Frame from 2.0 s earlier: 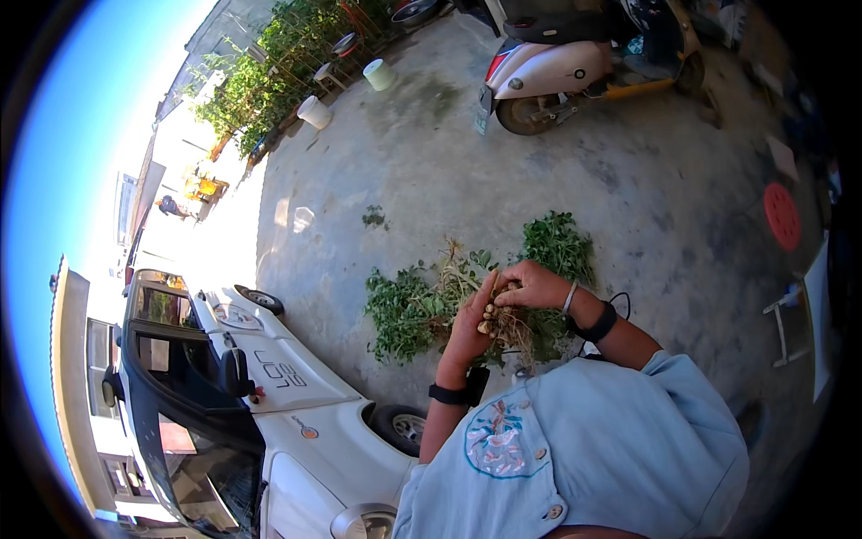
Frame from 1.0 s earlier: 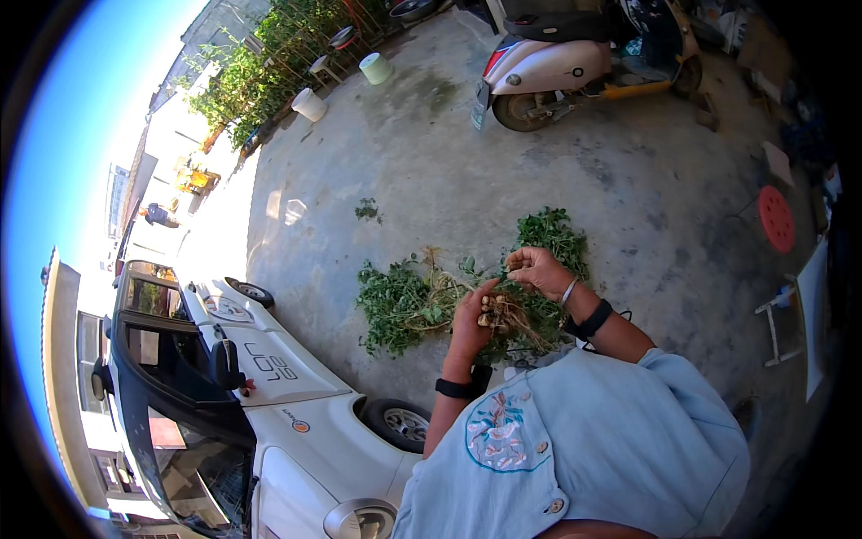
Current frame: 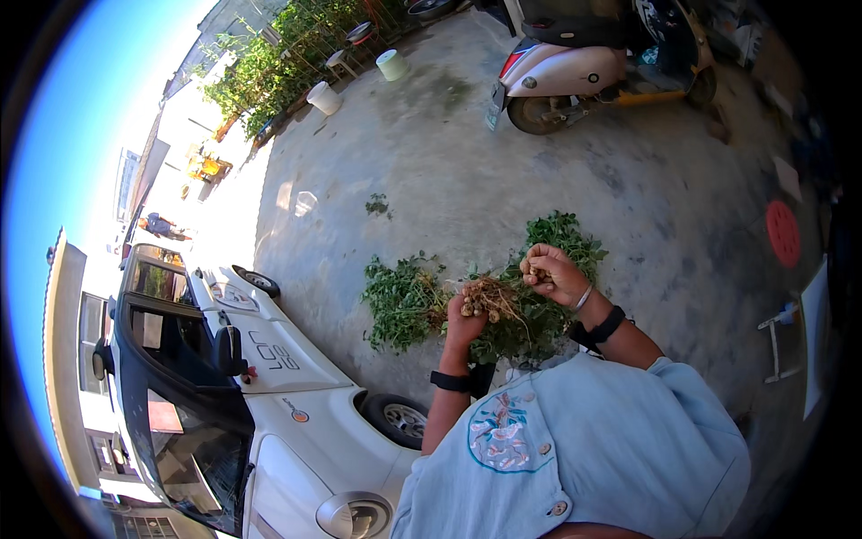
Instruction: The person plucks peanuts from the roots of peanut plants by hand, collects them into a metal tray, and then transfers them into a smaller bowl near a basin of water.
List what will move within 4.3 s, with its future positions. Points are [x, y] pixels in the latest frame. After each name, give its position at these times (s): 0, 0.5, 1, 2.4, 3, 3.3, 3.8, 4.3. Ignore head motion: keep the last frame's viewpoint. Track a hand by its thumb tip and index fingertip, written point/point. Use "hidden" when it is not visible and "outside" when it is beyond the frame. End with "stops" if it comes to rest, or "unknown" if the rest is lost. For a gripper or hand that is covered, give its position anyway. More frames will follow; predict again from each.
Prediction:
uprooted peanut plant: [504, 315] [502, 313] [502, 318] [525, 322] [585, 339] [612, 339] [688, 307] [734, 274]
handful of peanuts: [535, 276] hidden hidden hidden [695, 312] [720, 315] [806, 352] hidden
left hand: [485, 301]/[487, 285] [494, 296]/[492, 282] [495, 299]/[495, 286] [508, 308]/[502, 294] [556, 324]/[544, 311] [592, 319]/[582, 307] [675, 277]/[669, 264] [718, 258]/[715, 252]
right hand: [533, 263]/[533, 263] [498, 297]/[503, 281] [506, 295]/[512, 284] [539, 319]/[539, 319] [694, 302]/[688, 301] [721, 303]/[718, 308] [813, 346]/[812, 346] [801, 307]/[799, 305]

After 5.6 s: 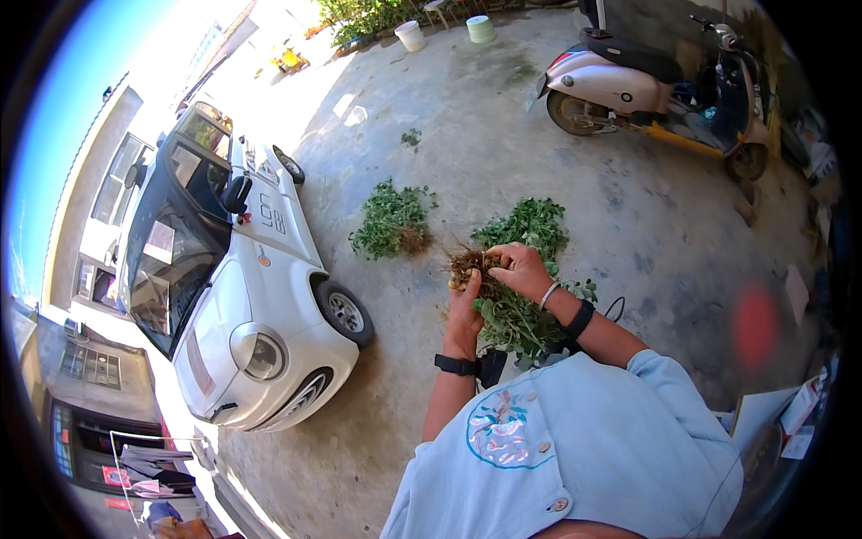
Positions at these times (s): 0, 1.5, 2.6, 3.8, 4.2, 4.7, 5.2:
uprooted peanut plant: [504, 302] [440, 227] [450, 226] stops
handful of peanuts: hidden hidden hidden [454, 190] [462, 198] [462, 190] [471, 195]
left hand: [475, 273]/[478, 264] [439, 202]/[440, 196] [450, 193]/[448, 191] [453, 199]/[454, 193] [456, 202]/[458, 194] [459, 206]/[462, 195] [458, 207]/[458, 202]
right hand: [495, 272]/[493, 258] [442, 207]/[444, 207] [458, 198]/[457, 198] [442, 196]/[449, 187] [464, 184]/[464, 192] [455, 190]/[455, 190] [462, 193]/[471, 195]

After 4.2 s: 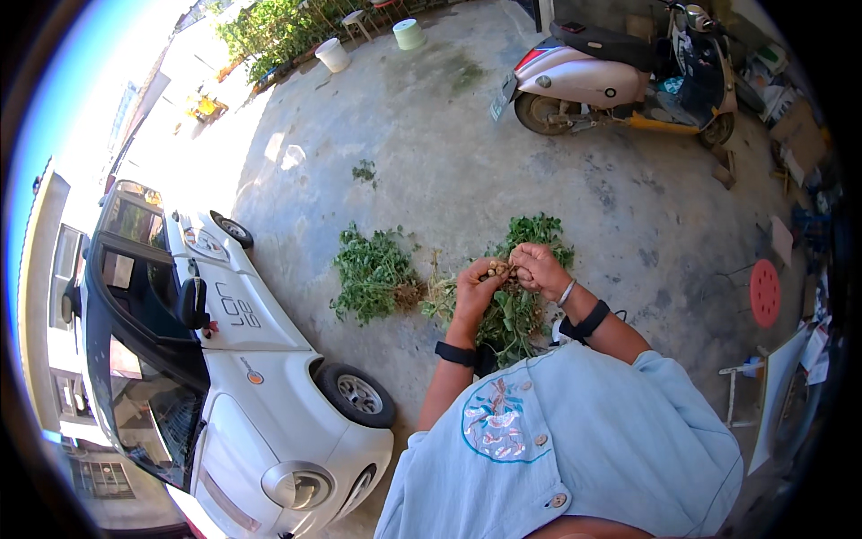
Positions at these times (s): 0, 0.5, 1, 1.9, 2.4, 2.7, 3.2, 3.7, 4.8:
uprooted peanut plant: [504, 307] [505, 307] [504, 306] [502, 314] [508, 308] [507, 307] [497, 305] [485, 290] [487, 253]
handful of peanuts: [516, 272] [516, 264] [522, 265] [519, 278] [523, 274] [519, 265] [532, 255] [545, 245] [527, 233]
left hand: [504, 276]/[505, 267] [504, 277]/[503, 263] [506, 280]/[504, 274] [511, 291]/[503, 277] [505, 277]/[506, 267] [503, 272]/[503, 260] [504, 275]/[507, 266] [516, 267]/[515, 262] [463, 234]/[466, 221]
right hand: [514, 255]/[516, 264] [508, 266]/[505, 265] [510, 264]/[520, 264] [515, 272]/[511, 275] [519, 261]/[511, 259] [504, 274]/[506, 256] [510, 266]/[509, 268] [548, 235]/[544, 240] [527, 231]/[520, 231]

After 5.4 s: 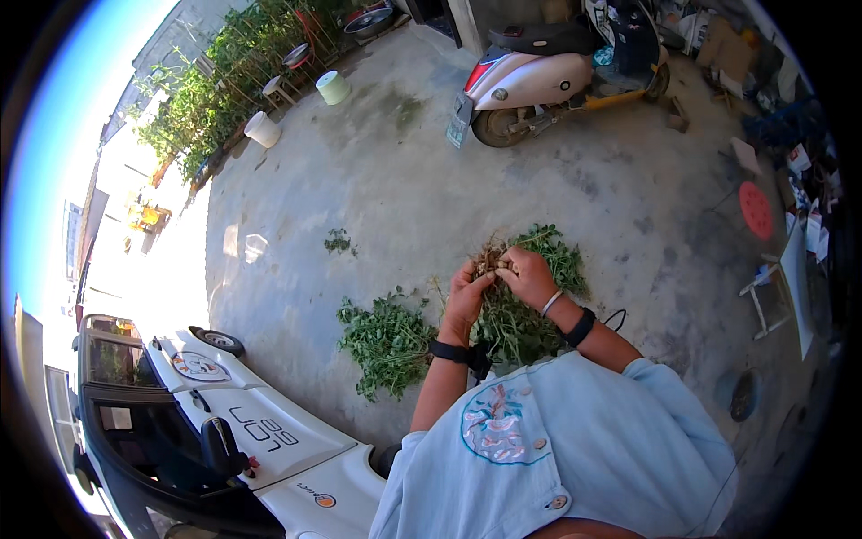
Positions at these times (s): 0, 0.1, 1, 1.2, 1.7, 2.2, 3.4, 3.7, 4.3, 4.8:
uprooted peanut plant: [504, 302] [508, 296] [533, 282] [533, 287] [541, 293] [507, 292] [481, 311] [491, 321] [329, 357] [326, 342]
handful of peanuts: hidden hidden hidden hidden hidden [566, 259] [535, 285] [520, 295] hidden hidden
left hand: [492, 276]/[492, 260] [497, 272]/[498, 254] [515, 245]/[520, 241] [514, 245]/[520, 242] [532, 270]/[537, 259] [499, 269]/[502, 258] [455, 290]/[460, 296] [474, 301]/[477, 304] [286, 361]/[283, 362] [378, 357]/[378, 351]
right hand: [500, 273]/[504, 261] [506, 269]/[516, 265] [533, 239]/[528, 231] [532, 247]/[534, 239] [548, 257]/[541, 256] [563, 262]/[560, 255] [519, 289]/[516, 288] [507, 302]/[511, 303] [602, 345]/[604, 349] [569, 387]/[572, 389]

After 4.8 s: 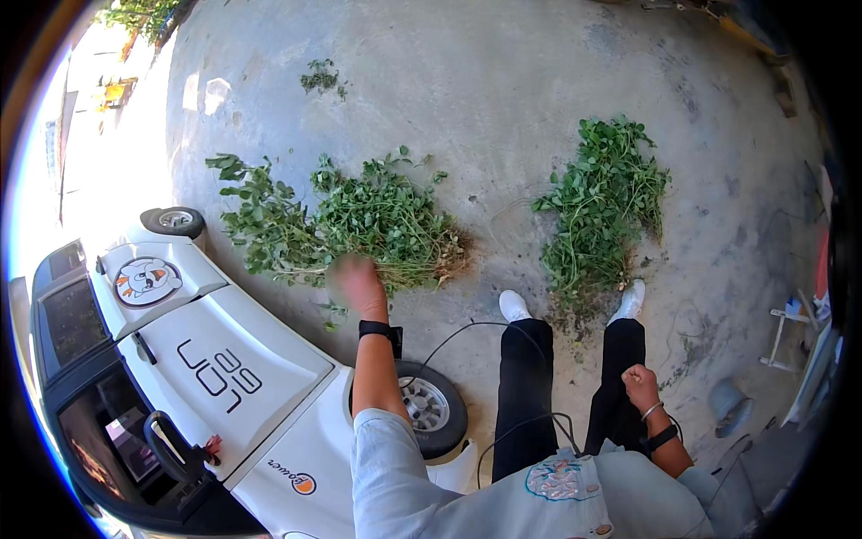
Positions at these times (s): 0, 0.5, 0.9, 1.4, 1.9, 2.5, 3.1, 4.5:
uprooted peanut plant: [290, 243] [387, 243] stops
left hand: [368, 273]/[368, 263] [435, 280]/[431, 262] [486, 357]/[472, 344] [526, 413]/[524, 412] [599, 375]/[597, 373] [683, 409]/[679, 403] [657, 449]/[651, 446] [636, 445]/[639, 448]
right hand: [623, 376]/[625, 380] [621, 404]/[623, 406] [629, 396]/[625, 394] [742, 329]/[738, 340] [759, 379]/[753, 389] [807, 379]/[805, 382] [804, 316]/[804, 304] [781, 319]/[782, 306]

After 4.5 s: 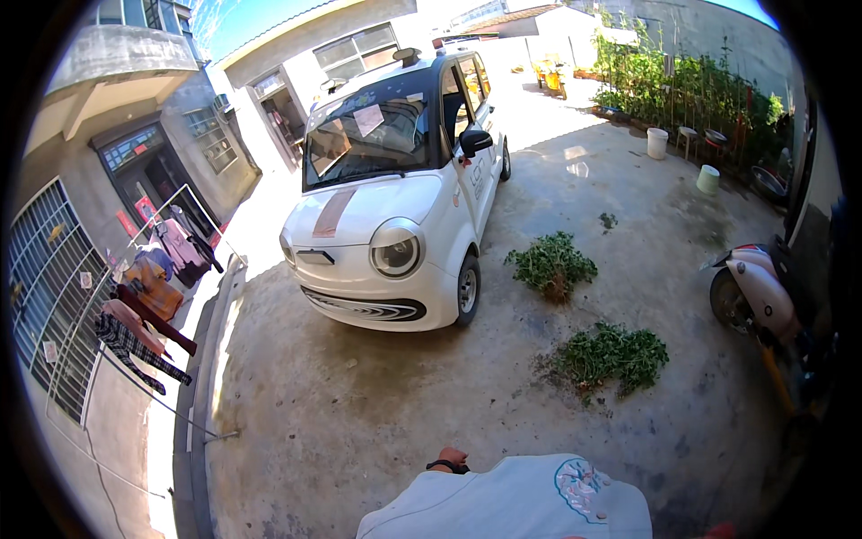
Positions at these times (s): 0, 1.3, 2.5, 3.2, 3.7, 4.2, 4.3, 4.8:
thin leafy peanut stem: hidden hidden hidden [566, 359] [586, 250] [545, 266] [547, 271] hidden
left hand: [467, 455]/[464, 461] [440, 445]/[437, 442] [540, 326]/[538, 328] [544, 362]/[544, 361] [572, 248]/[572, 250] [535, 275]/[532, 275] [538, 282]/[533, 275] [573, 373]/[575, 374]
right hand: [655, 483]/[661, 479] [580, 538]/[578, 538] [606, 398]/[605, 400] [565, 377]/[564, 379] [570, 373]/[568, 374] [561, 375]/[559, 377] [559, 378]/[558, 379] [577, 371]/[575, 372]

